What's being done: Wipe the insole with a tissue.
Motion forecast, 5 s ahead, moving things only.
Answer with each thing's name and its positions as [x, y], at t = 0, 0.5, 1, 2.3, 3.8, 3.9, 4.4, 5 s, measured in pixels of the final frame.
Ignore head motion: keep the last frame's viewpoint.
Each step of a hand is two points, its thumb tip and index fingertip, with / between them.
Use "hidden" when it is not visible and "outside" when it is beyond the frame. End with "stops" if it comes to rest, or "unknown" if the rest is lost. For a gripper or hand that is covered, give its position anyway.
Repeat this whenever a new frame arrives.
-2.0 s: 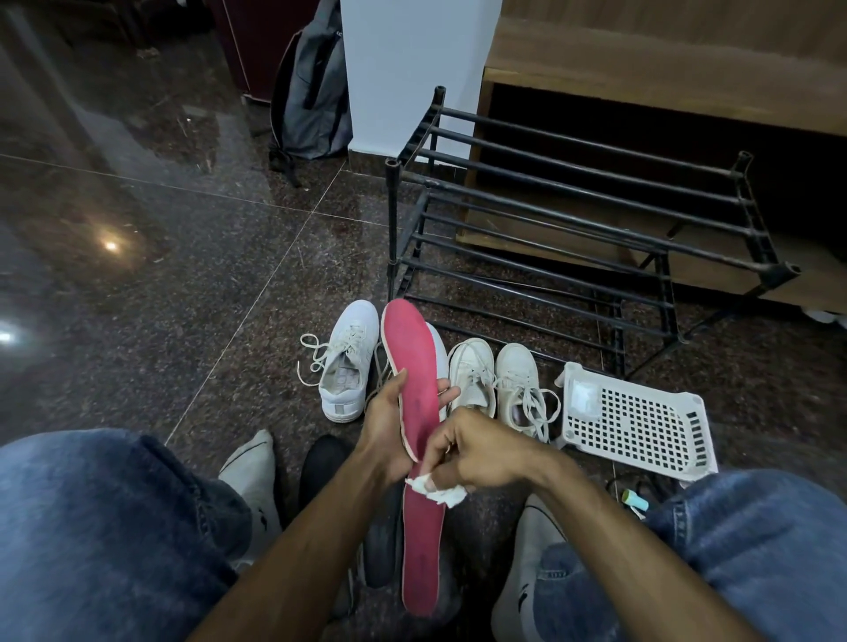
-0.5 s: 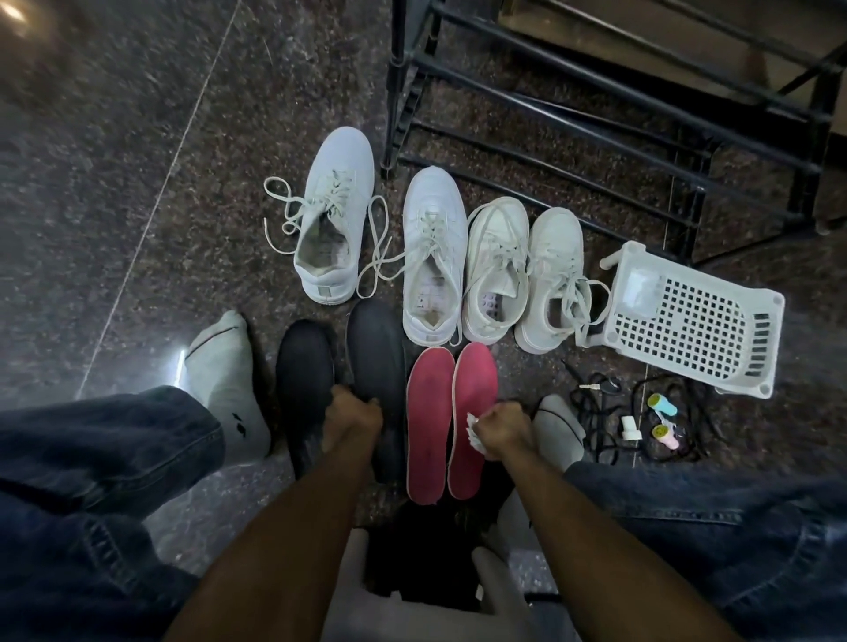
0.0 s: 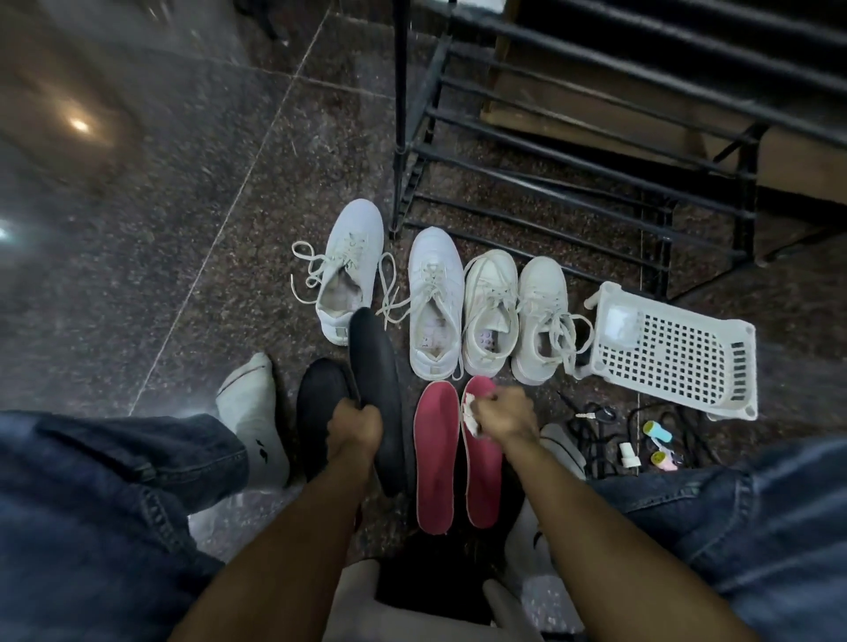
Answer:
black insole: [379, 397] [419, 275] [429, 233] [417, 224] [457, 243] [447, 239] [402, 209] [415, 226]
crumpled white tissue: [470, 414] [448, 289] [450, 246] [407, 333] [461, 235] [444, 276] [420, 326] [431, 289]
left hand: [365, 411]/[360, 411] [390, 258]/[392, 261] [394, 199]/[460, 219] [394, 201]/[461, 230] [425, 208]/[505, 235] [415, 201]/[498, 238] [368, 186]/[458, 223] [377, 195]/[468, 228]
right hand: [477, 408]/[470, 412] [448, 284]/[453, 286] [455, 234]/[452, 222] [409, 318]/[399, 317] [474, 250]/[454, 236] [459, 279]/[433, 274] [433, 329]/[408, 326] [445, 293]/[427, 294]

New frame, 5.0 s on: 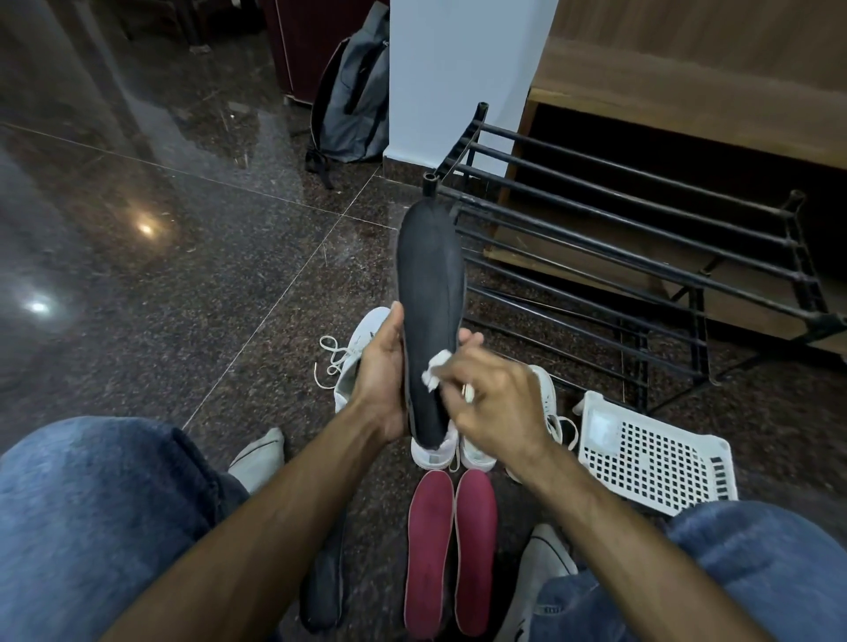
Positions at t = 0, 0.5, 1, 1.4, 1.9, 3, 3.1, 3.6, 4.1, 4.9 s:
black insole: [430, 320] [460, 349] [471, 364] [436, 348] [473, 392] [433, 350] [432, 347] [415, 340] [447, 369] [432, 332]
crumpled white tissue: [435, 369] [460, 342] [490, 329] [424, 393] [501, 327] [400, 424] [406, 406] [405, 408] [444, 361] [418, 414]
left hand: [404, 305]/[464, 331] [441, 332]/[492, 354] [460, 346]/[504, 358] [427, 320]/[469, 333] [487, 352]/[524, 375] [409, 313]/[470, 330] [410, 310]/[469, 331] [386, 308]/[443, 326] [437, 340]/[472, 361] [413, 315]/[462, 329]
right hand: [445, 372]/[432, 374] [467, 350]/[452, 343] [493, 334]/[482, 324] [435, 395]/[416, 393] [501, 330]/[500, 306] [408, 425]/[397, 416] [413, 408]/[404, 401] [411, 413]/[400, 403] [446, 371]/[437, 356] [415, 414]/[405, 402]

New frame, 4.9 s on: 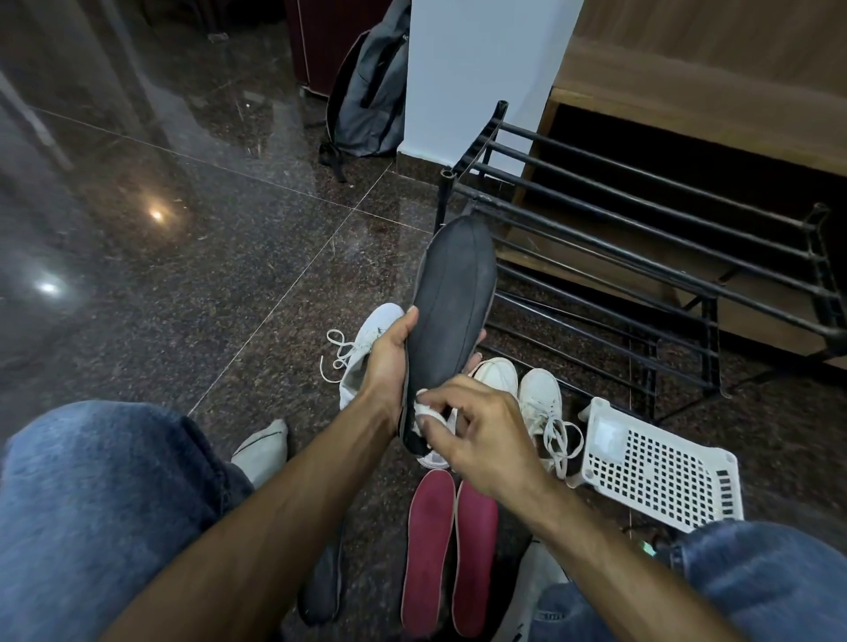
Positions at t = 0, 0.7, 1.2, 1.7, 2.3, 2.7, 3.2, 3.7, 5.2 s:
black insole: [445, 331] [461, 342] [427, 311] [458, 321] [475, 345] [473, 343] [489, 368] [496, 382] [509, 405]
crumpled white tissue: [427, 413] [442, 372] [454, 374] [443, 374] [478, 349] [479, 347] [517, 340] [534, 334] [544, 330]
left hand: [426, 313]/[475, 330] [443, 331]/[475, 347] [405, 303]/[455, 322] [429, 314]/[481, 339] [458, 332]/[494, 354] [459, 334]/[475, 336] [485, 383]/[495, 351] [494, 401]/[508, 365] [507, 425]/[522, 388]
right hand: [424, 413]/[415, 400] [446, 369]/[438, 367] [457, 370]/[453, 361] [446, 373]/[441, 366] [480, 351]/[477, 341] [479, 348]/[480, 338] [523, 333]/[522, 328] [540, 331]/[539, 325] [547, 327]/[553, 319]

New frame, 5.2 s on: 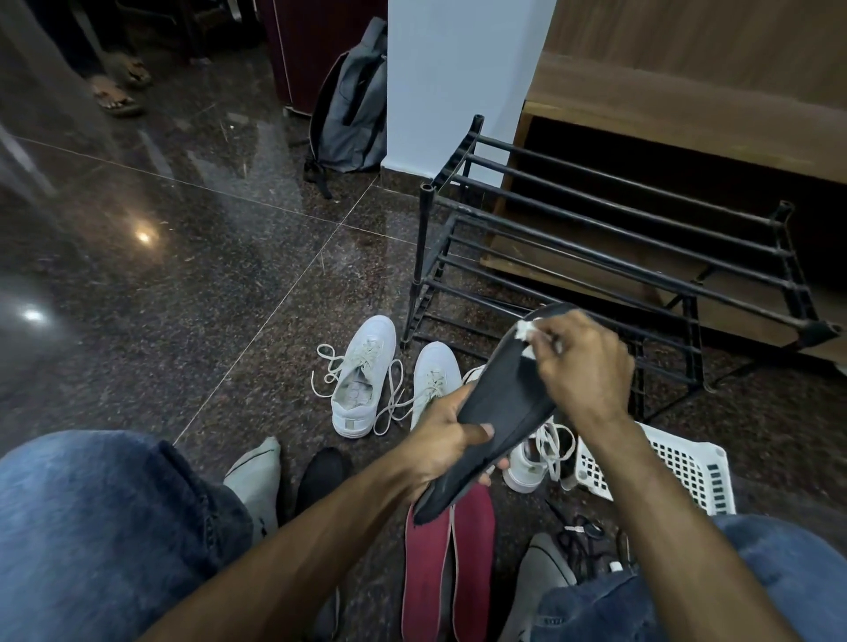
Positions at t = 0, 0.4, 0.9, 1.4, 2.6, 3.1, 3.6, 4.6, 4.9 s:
black insole: [496, 410] [474, 389] [453, 370] [419, 358] [379, 541] stops
black insole: [322, 483] [322, 483] [322, 483] [322, 483] [325, 521] [328, 424] [430, 346] [462, 365] [442, 343]
crumpled white tissue: [527, 335] [468, 384] [430, 410] [418, 483] [437, 506] [445, 467] [440, 395] [446, 376] [418, 440]
left hand: [494, 430]/[508, 393] [452, 364]/[484, 383] [429, 357]/[468, 373] [398, 355]/[440, 379] [322, 541]/[300, 552] [321, 437]/[319, 441] [420, 336]/[452, 356] [435, 352]/[486, 368] [414, 335]/[470, 355]
right hand: [529, 332]/[534, 323] [472, 377]/[471, 373] [433, 417]/[431, 414] [418, 477]/[414, 476] [440, 498]/[433, 497] [439, 458]/[430, 457] [441, 392]/[437, 390] [450, 367]/[444, 368] [419, 430]/[412, 425]

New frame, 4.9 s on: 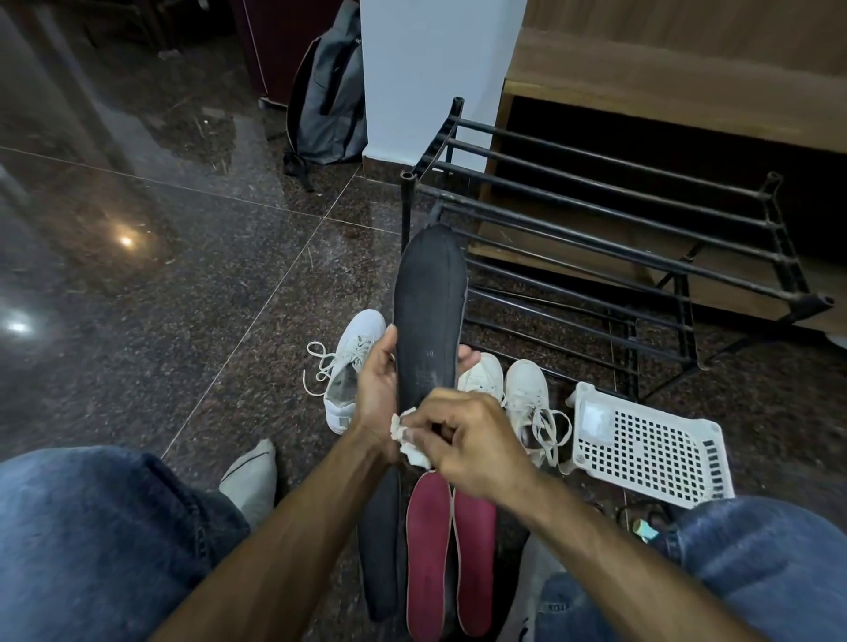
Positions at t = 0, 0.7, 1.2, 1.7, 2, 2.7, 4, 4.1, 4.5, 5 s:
black insole: [427, 339] [470, 369] [454, 343] [428, 329] [418, 328] [444, 336] [409, 324] [402, 326] stops
crumpled white tissue: [409, 439] [453, 360] [448, 373] [434, 381] [422, 403] [435, 380] [427, 401] [430, 397] [425, 385] [414, 427]
left hand: [400, 330]/[459, 348] [441, 350]/[493, 374] [421, 331]/[476, 344] [399, 316]/[463, 339] [389, 316]/[455, 328] [410, 320]/[467, 342] [386, 310]/[447, 322] [385, 310]/[447, 320] [383, 313]/[446, 328] [381, 312]/[450, 321]
right hand: [409, 428]/[402, 424] [461, 354]/[453, 348] [452, 366]/[444, 365] [440, 373]/[434, 374] [429, 395]/[422, 393] [440, 373]/[435, 375] [436, 388]/[444, 382] [450, 383]/[451, 378] [431, 401]/[415, 383] [419, 439]/[407, 433]

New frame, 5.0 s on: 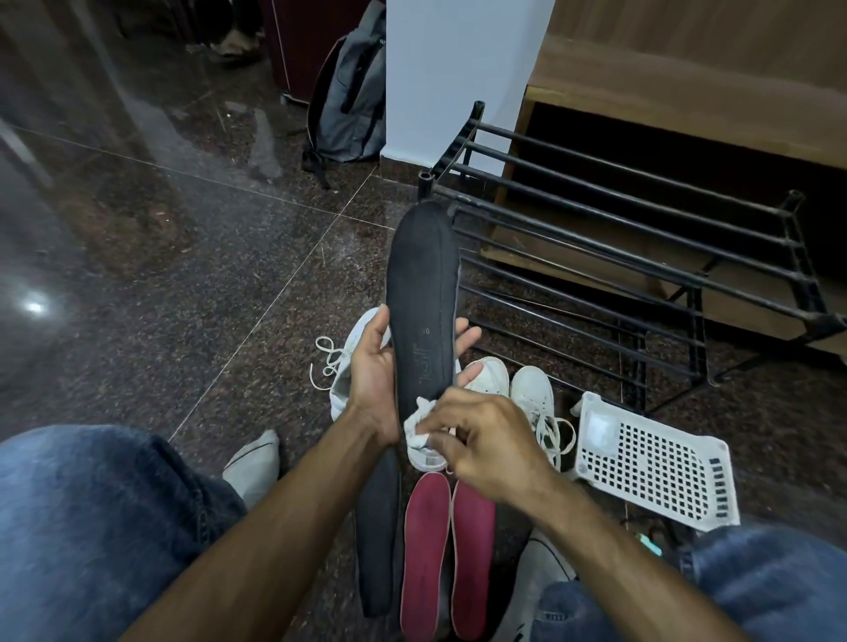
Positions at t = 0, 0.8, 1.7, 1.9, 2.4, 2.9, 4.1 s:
black insole: [422, 324] [423, 324] [460, 350] [488, 383] [460, 443] [461, 460] [461, 448]
crumpled white tissue: [420, 424] [427, 396] [440, 384] [492, 345] [441, 383] [460, 375] [475, 363]
left hand: [393, 309]/[460, 321] [396, 306]/[468, 321] [436, 335]/[491, 356] [472, 364]/[510, 385] [431, 336]/[487, 359] [453, 350]/[504, 382] [444, 343]/[491, 361]
right hand: [424, 436]/[413, 429] [431, 408]/[420, 403] [447, 398]/[435, 394] [491, 352]/[485, 349] [450, 396]/[438, 392] [467, 388]/[456, 386] [477, 376]/[470, 373]

